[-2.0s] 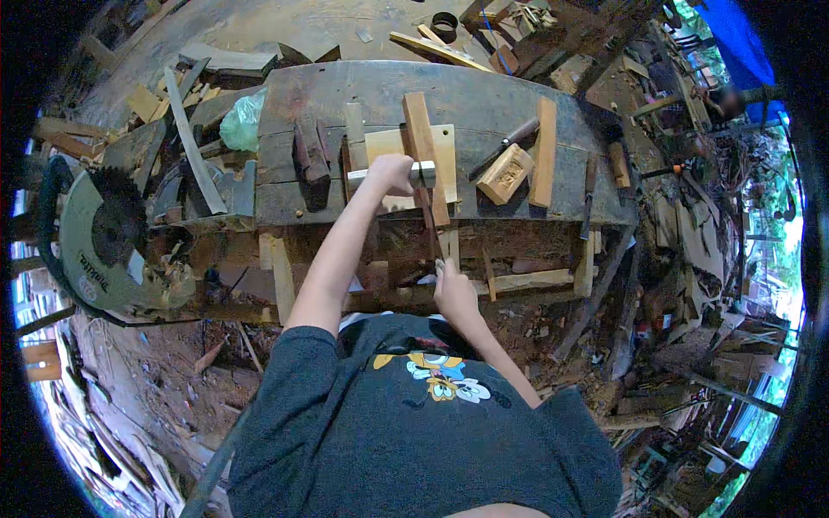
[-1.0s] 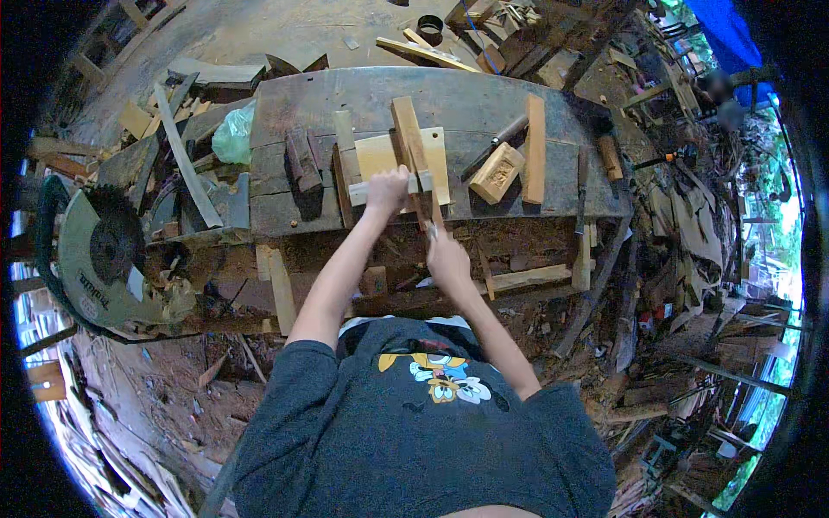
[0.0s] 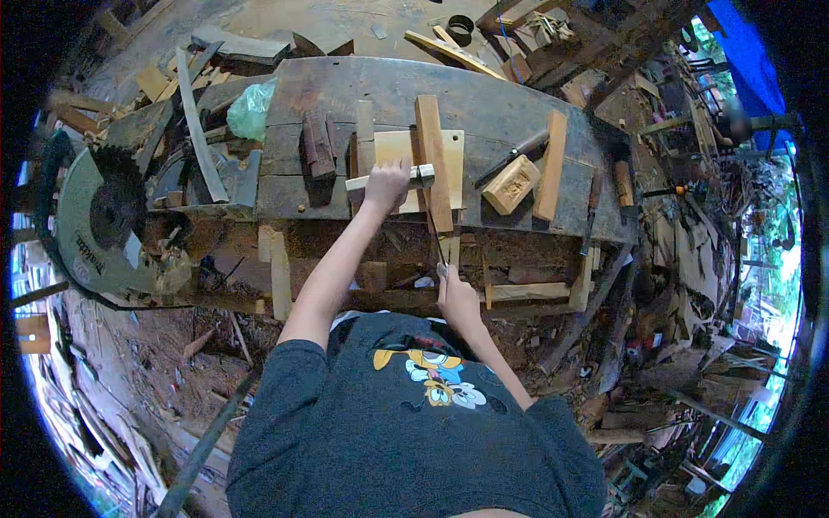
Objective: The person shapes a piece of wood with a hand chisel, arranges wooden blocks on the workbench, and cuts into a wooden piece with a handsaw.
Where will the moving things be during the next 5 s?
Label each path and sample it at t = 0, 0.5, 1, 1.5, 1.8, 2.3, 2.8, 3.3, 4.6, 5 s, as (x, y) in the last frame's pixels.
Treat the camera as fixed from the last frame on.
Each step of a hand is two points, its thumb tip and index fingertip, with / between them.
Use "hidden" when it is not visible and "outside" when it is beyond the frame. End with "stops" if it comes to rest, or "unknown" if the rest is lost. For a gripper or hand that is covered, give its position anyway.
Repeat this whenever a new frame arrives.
small pale wooden stick: (390, 179) (407, 199) (397, 182) (343, 162) (357, 182) (378, 177) (401, 172) stops
narrow handsaw blade with wrapped grip: (433, 227) (441, 227) (430, 187) (451, 180) (408, 178) (469, 159) (436, 201) (441, 203) (445, 214) (436, 173)
left hand: (400, 176)/(401, 165) (424, 190)/(423, 191) (413, 198)/(410, 177) (363, 177)/(338, 162) (374, 194)/(345, 181) (400, 181)/(390, 156) (406, 178)/(407, 163) (408, 180)/(407, 168) (416, 179)/(416, 163) (412, 182)/(408, 170)
right hand: (443, 276)/(448, 274) (443, 238)/(443, 239) (439, 232)/(444, 232) (464, 221)/(465, 212) (434, 221)/(436, 211) (463, 212)/(459, 211) (446, 252)/(453, 251) (450, 244)/(451, 238) (452, 270)/(459, 265) (441, 218)/(443, 216)

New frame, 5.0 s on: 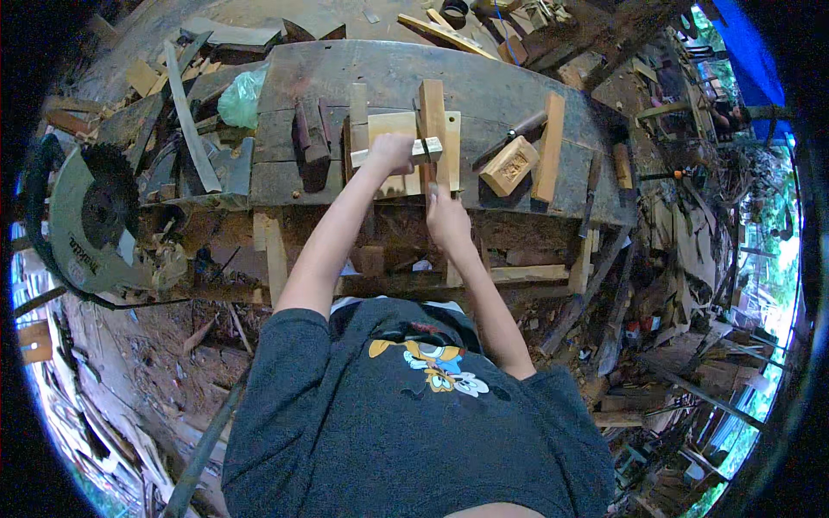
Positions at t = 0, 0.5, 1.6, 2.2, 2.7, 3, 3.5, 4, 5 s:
narrow handsaw blade with wrapped grip: (427, 155) (429, 175) (431, 207) (433, 178) (427, 150) (436, 205) (433, 203) (436, 195) (438, 194)
right hand: (434, 201)/(436, 198) (436, 218)/(439, 212) (441, 260)/(444, 248) (441, 225)/(446, 218) (433, 202)/(437, 197) (441, 254)/(444, 242) (441, 252)/(444, 244) (445, 249)/(450, 243) (454, 249)/(458, 246)

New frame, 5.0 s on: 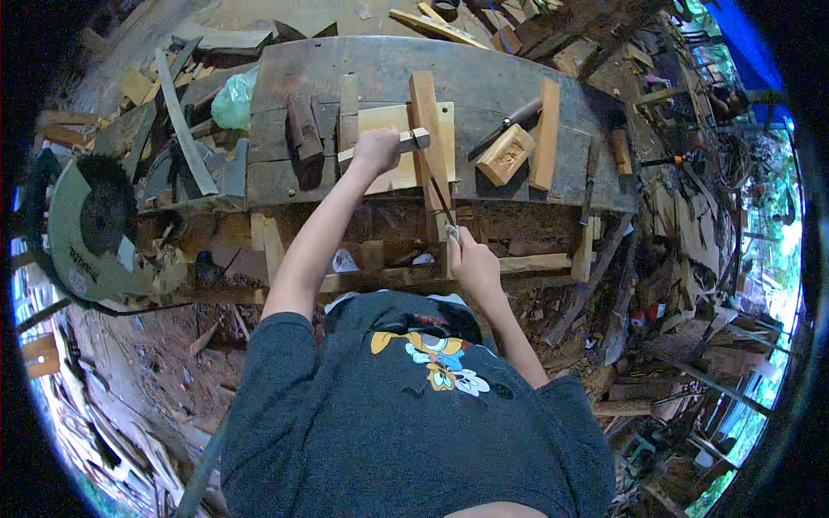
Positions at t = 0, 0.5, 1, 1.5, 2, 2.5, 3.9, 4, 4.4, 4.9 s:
narrow handsaw blade with wrapped grip: (434, 184) (427, 150) (420, 146) (424, 146) (421, 145) (423, 149) (426, 168) (422, 144) (424, 182) (426, 190)
left hand: (389, 149)/(386, 142) (398, 150)/(396, 148) (399, 147)/(398, 146) (397, 152)/(399, 148) (397, 151)/(396, 148) (397, 155)/(399, 150) (398, 157)/(396, 151) (401, 158)/(397, 148) (395, 163)/(391, 154) (396, 168)/(387, 160)
right hand: (453, 239)/(457, 236) (435, 201)/(439, 197) (429, 192)/(431, 188) (428, 183)/(430, 183) (425, 187)/(428, 184) (428, 184)/(427, 179) (429, 202)/(431, 201) (427, 180)/(427, 181) (430, 219)/(434, 216) (435, 231)/(439, 229)

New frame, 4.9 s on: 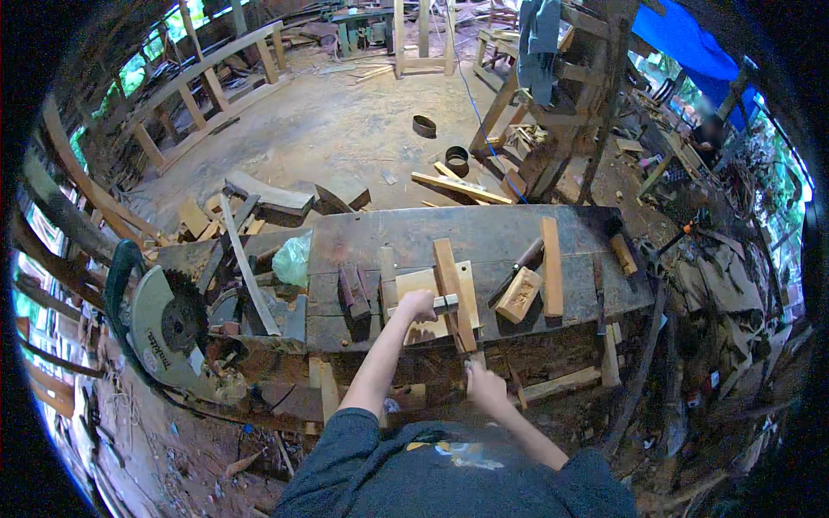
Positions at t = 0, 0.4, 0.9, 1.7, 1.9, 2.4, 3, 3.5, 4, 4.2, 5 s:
narrow handsaw blade with wrapped grip: (457, 337) (451, 318) (452, 318) (460, 336) (454, 302) (455, 311) (454, 305) (451, 299) (452, 298) (460, 335) (451, 300)
left hand: (432, 321)/(425, 316) (440, 326)/(436, 304) (435, 316)/(435, 303) (442, 318)/(433, 303) (444, 317)/(436, 303) (444, 317)/(435, 303) (444, 319)/(437, 304) (444, 318)/(438, 302) (444, 317)/(437, 302) (443, 317)/(434, 303) (444, 316)/(433, 295)
right hand: (468, 369)/(471, 368) (459, 346)/(463, 347) (458, 348)/(463, 349) (470, 373)/(476, 371) (461, 336)/(463, 333) (463, 344)/(469, 341) (460, 335)/(462, 333) (459, 331)/(461, 328) (460, 332)/(465, 331) (472, 381)/(477, 374) (458, 330)/(461, 329)

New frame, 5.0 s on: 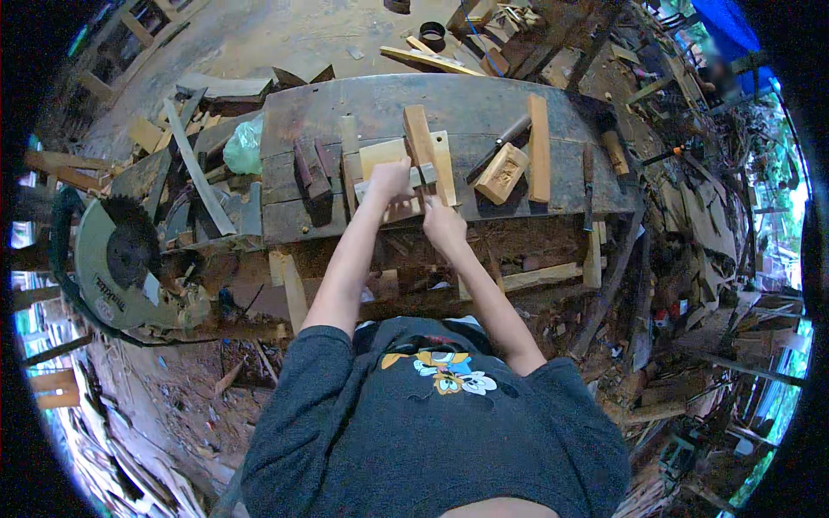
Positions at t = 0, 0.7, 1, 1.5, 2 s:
narrow handsaw blade with wrapped grip: (421, 175) (422, 182) (424, 209) (429, 210) (423, 204)
right hand: (430, 209)/(433, 208) (432, 223)/(437, 221) (435, 249)/(440, 247) (436, 255)/(441, 249) (436, 256)/(441, 253)

